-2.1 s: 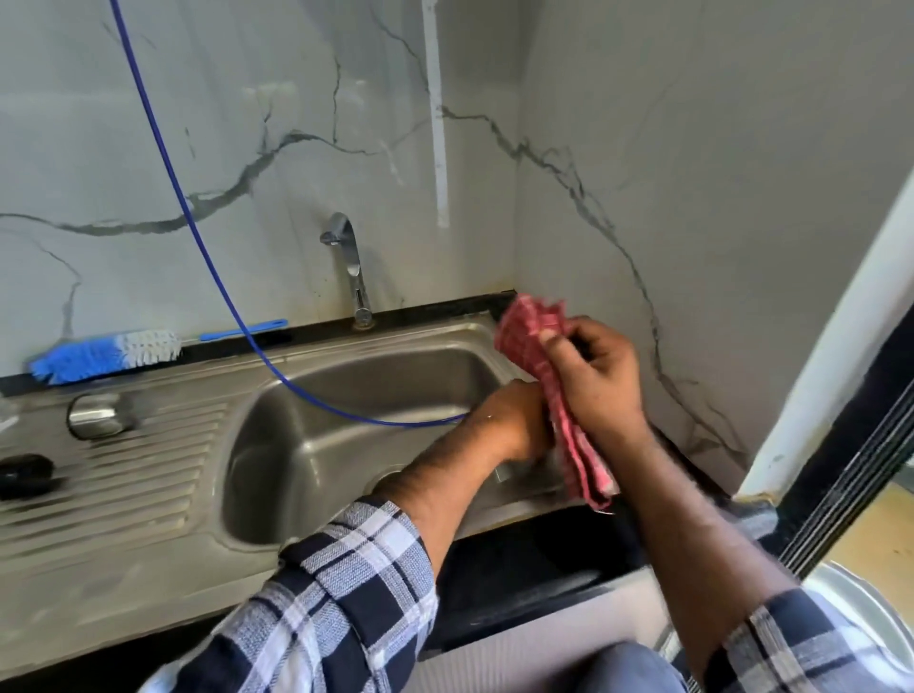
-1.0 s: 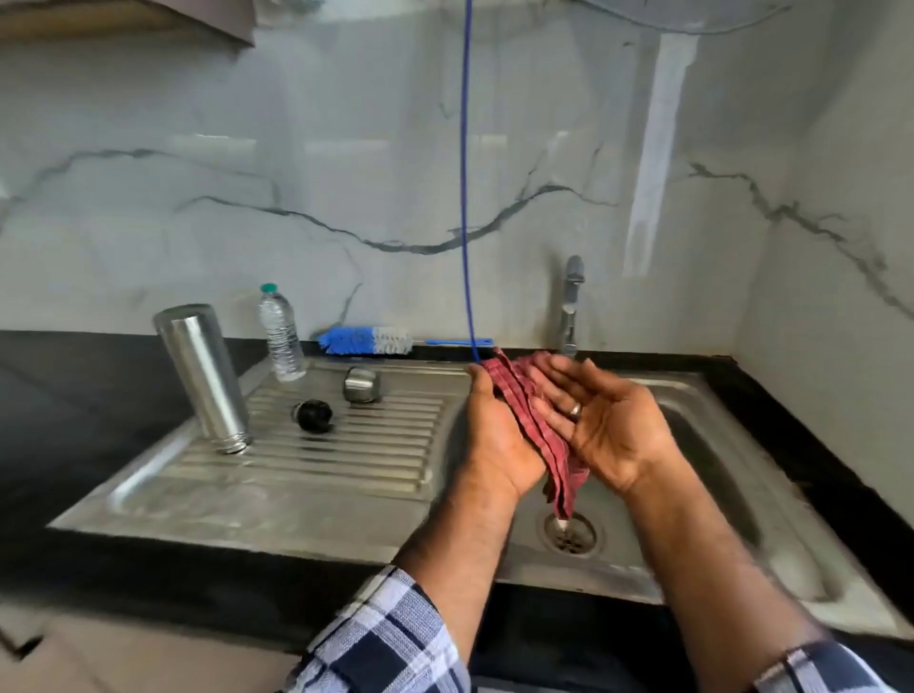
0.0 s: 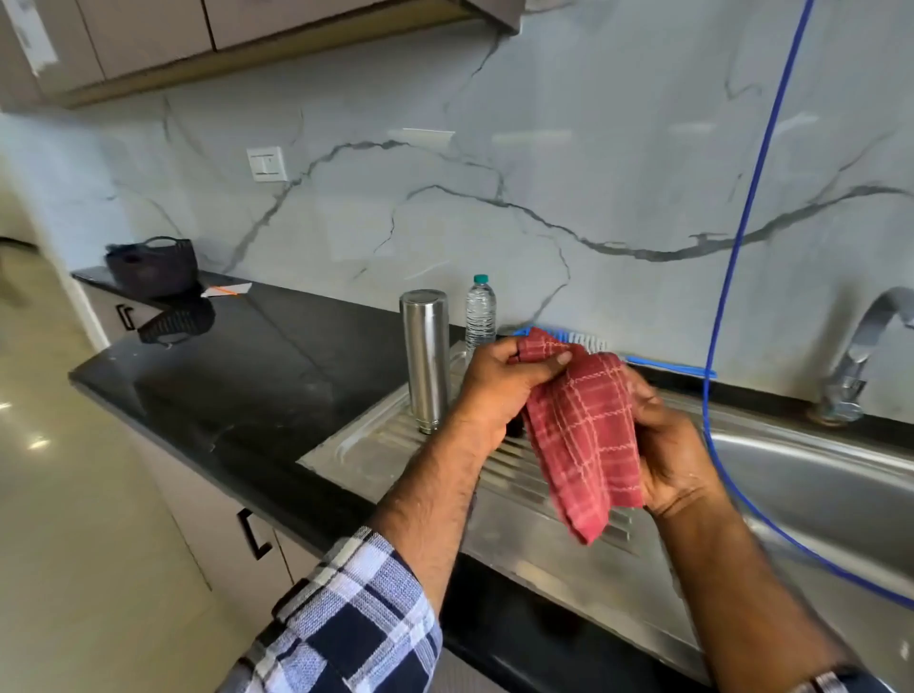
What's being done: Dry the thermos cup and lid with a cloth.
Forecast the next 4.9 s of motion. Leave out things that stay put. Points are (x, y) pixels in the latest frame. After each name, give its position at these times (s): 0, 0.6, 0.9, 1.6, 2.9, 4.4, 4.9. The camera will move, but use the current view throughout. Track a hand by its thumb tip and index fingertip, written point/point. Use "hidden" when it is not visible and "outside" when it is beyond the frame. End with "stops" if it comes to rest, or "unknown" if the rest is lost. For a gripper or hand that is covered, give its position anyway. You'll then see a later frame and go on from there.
red checked cloth: (583, 426) (550, 391) (544, 397) (615, 337) (771, 468) (863, 459) outside
steel thermos flask: (427, 360) (427, 360) (428, 363) (721, 340) (778, 431) outside (894, 463)
left hand: (568, 369)/(560, 356) (461, 292)/(409, 269) (460, 299)/(408, 297) (636, 227)/(619, 290) (769, 342)/(715, 379) (756, 374)/(751, 426) (776, 403)/(757, 443)
right hand: (614, 389)/(581, 367) (555, 372)/(534, 363) (543, 382)/(540, 370) (617, 303)/(625, 237) (744, 477)/(777, 409) (889, 416)/(883, 408) outside

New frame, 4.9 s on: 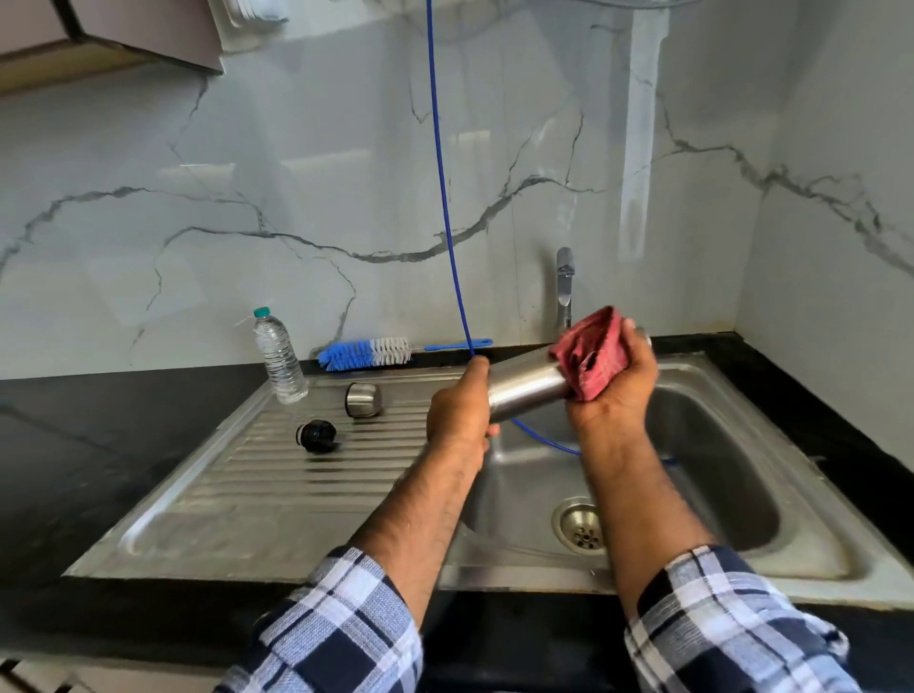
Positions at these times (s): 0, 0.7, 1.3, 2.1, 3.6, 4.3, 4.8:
red checked cloth: (590, 353) (538, 375) (514, 371) (515, 429) (540, 346) (544, 340) (573, 338)
steel thermos flask: (550, 374) (566, 337) (561, 314) (516, 403) (545, 352) (543, 358) (517, 370)
left hand: (482, 356)/(488, 389) (530, 388)/(518, 376) (473, 351)/(526, 348) (524, 337)/(499, 342) (444, 353)/(503, 400) (467, 362)/(493, 390) (439, 363)/(451, 397)
right hand: (616, 321)/(604, 322) (526, 344)/(518, 342) (501, 356)/(530, 345) (479, 418)/(506, 375) (535, 317)/(553, 324) (532, 320)/(545, 321) (566, 305)/(582, 316)

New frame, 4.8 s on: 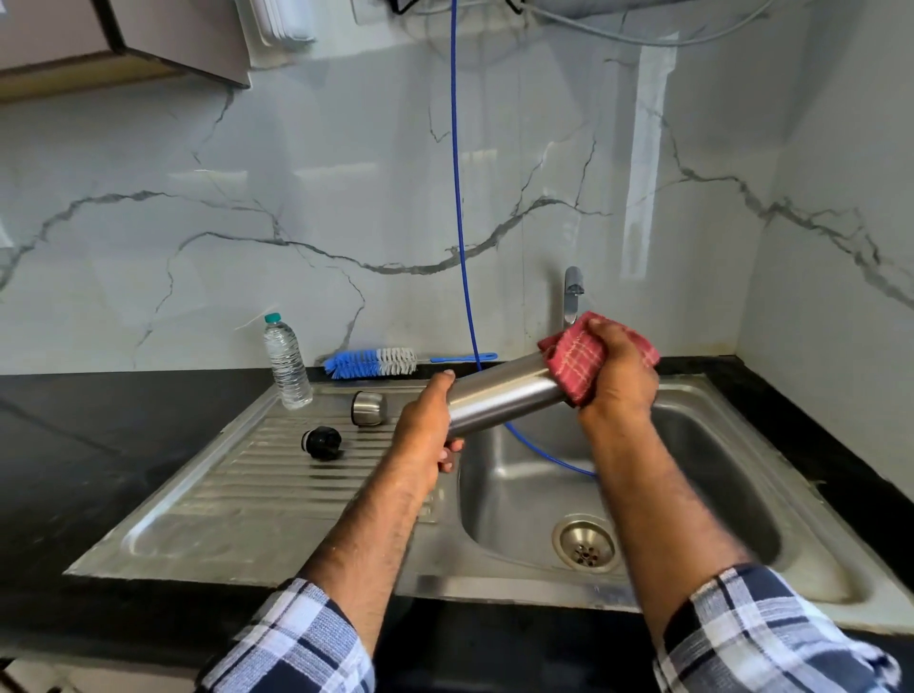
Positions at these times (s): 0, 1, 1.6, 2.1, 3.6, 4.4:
red checked cloth: (583, 356) (467, 404) (435, 436) (343, 458) (426, 426) (494, 379)
steel thermos flask: (526, 384) (247, 350) (186, 422) (180, 442) (187, 473) (187, 473)
black thermos stopper lid: (323, 443) (323, 443) (323, 443) (323, 443) hidden (466, 392)
left hand: (450, 375)/(460, 409) (157, 288)/(162, 333) (242, 489)/(228, 483) (243, 512)/(211, 490) (355, 426)/(305, 415) (452, 385)/(456, 384)
right hand: (577, 323)/(591, 334) (462, 368)/(450, 373) (423, 398)/(420, 407) (333, 421)/(333, 433) (419, 388)/(414, 399) (524, 333)/(480, 354)

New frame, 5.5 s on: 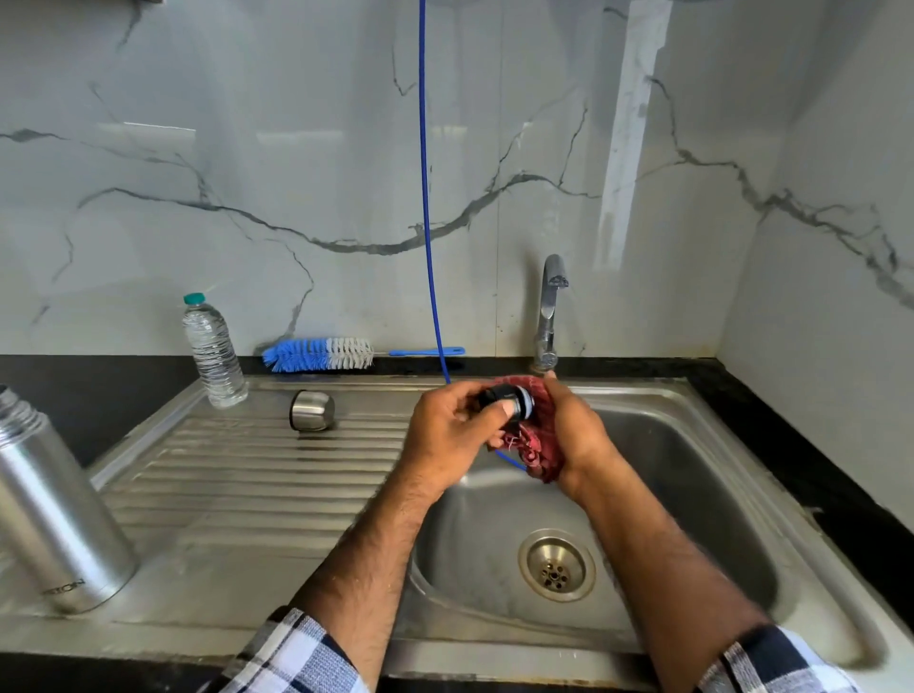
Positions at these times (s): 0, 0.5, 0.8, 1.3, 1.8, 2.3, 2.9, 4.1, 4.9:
red checked cloth: (536, 429) (481, 399) (494, 406) (512, 411) (495, 393) (538, 377) (526, 388) (516, 390) (553, 420)
black thermos stopper lid: (504, 404) (457, 414) (465, 415) (488, 422) (472, 408) (500, 390) (491, 397) (490, 398) (528, 405)
left hand: (510, 410)/(505, 393) (459, 393)/(472, 402) (472, 390)/(481, 406) (487, 398)/(490, 423) (473, 381)/(488, 396) (501, 392)/(502, 368) (494, 410)/(493, 383) (474, 395)/(484, 399) (516, 416)/(513, 390)
right hand: (546, 368)/(507, 395) (490, 441)/(478, 380) (490, 411)/(490, 377) (509, 386)/(502, 408) (487, 398)/(489, 375) (541, 352)/(517, 373) (528, 364)/(506, 391) (492, 427)/(505, 360) (545, 377)/(514, 399)

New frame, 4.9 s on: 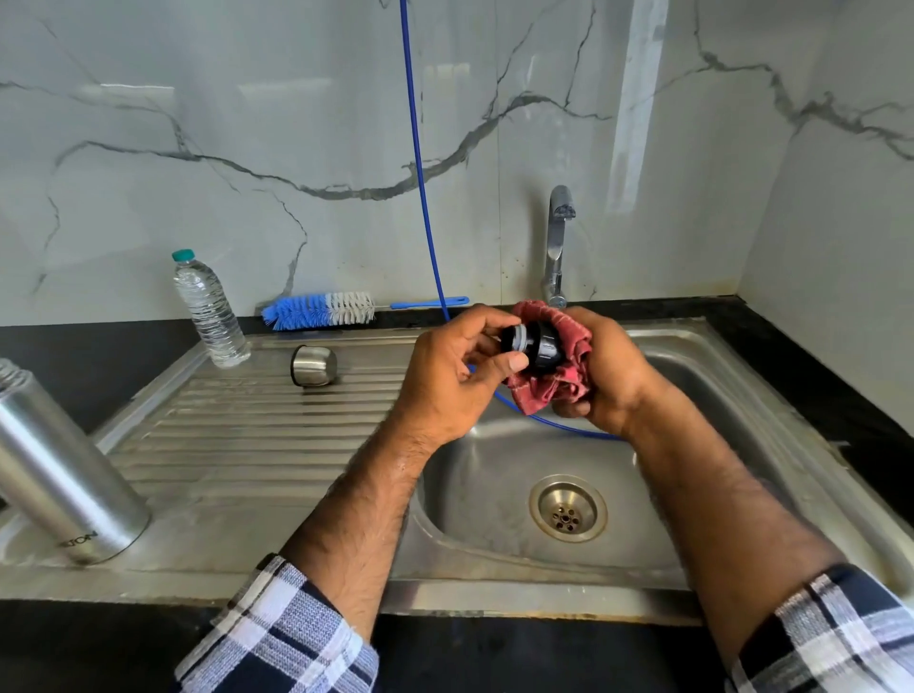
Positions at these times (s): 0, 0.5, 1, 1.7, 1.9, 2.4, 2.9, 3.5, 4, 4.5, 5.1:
red checked cloth: (560, 360) (514, 328) (520, 362) (470, 374) (464, 378) (428, 349) (438, 333) (504, 342) (543, 345) (514, 332) (522, 335)
black thermos stopper lid: (533, 346) (481, 326) (467, 360) (283, 423) stops
small steel thermos cup: (314, 366) (314, 366) (314, 366) (314, 366) (314, 366) (306, 364) (332, 332) (481, 352) (520, 357) (484, 329) (496, 352)
left hand: (520, 357)/(516, 329) (481, 345)/(472, 336) (451, 381)/(452, 318) (267, 441)/(277, 404) (267, 441)/(276, 404) (277, 373)/(284, 350) (327, 336)/(323, 330) (495, 360)/(486, 342) (541, 378)/(524, 330) (494, 339)/(495, 308) (509, 348)/(501, 341)
right hand: (551, 315)/(518, 340) (511, 325)/(508, 299) (520, 320)/(495, 346) (478, 334)/(454, 361) (471, 338)/(449, 366) (439, 324)/(414, 338) (449, 313)/(433, 317) (510, 371)/(502, 307) (541, 307)/(527, 341) (514, 333)/(508, 287) (515, 331)/(504, 313)

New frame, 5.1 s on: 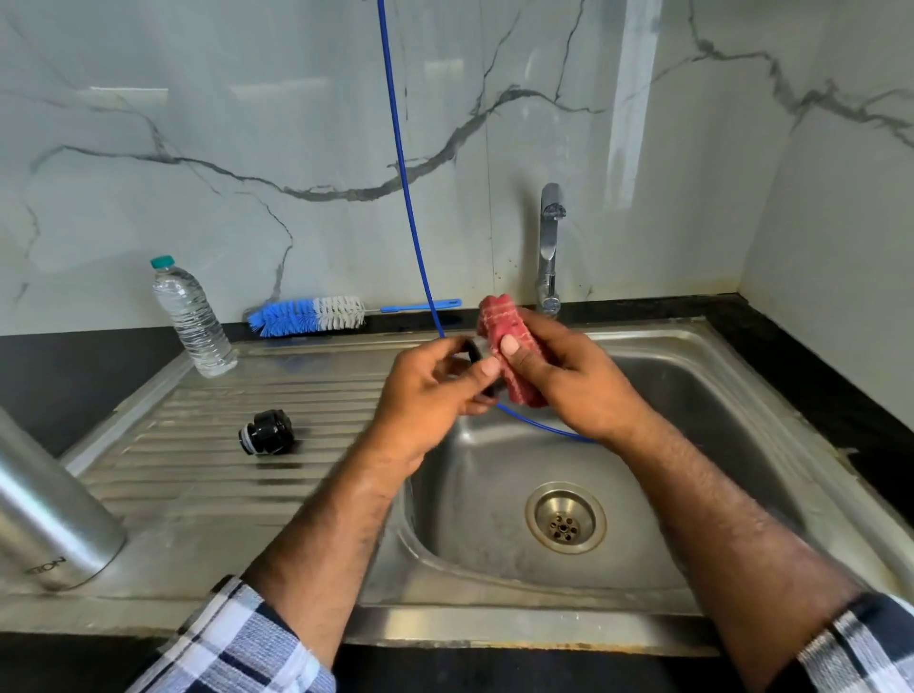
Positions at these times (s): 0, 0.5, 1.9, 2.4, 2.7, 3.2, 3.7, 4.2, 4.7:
red checked cloth: (511, 343) (521, 304) (491, 348) (525, 316) (510, 328) (511, 352) (524, 386) (521, 370) (528, 384)
small steel thermos cup: (484, 360) (475, 315) (478, 379) (486, 325) (498, 378) (458, 350) (479, 367) (475, 369) (490, 365)
left hand: (497, 356)/(490, 348) (460, 328)/(482, 318) (508, 384)/(495, 378) (484, 339)/(494, 339) (527, 422)/(485, 346) (475, 347)/(473, 340) (497, 392)/(487, 343) (497, 360)/(496, 367) (502, 408)/(493, 332)
right hand: (503, 339)/(492, 319) (518, 323)/(499, 294) (487, 359)/(475, 341) (533, 320)/(506, 295) (526, 325)/(504, 327) (496, 366)/(504, 325) (505, 380)/(502, 390) (510, 390)/(494, 354) (510, 367)/(495, 373)

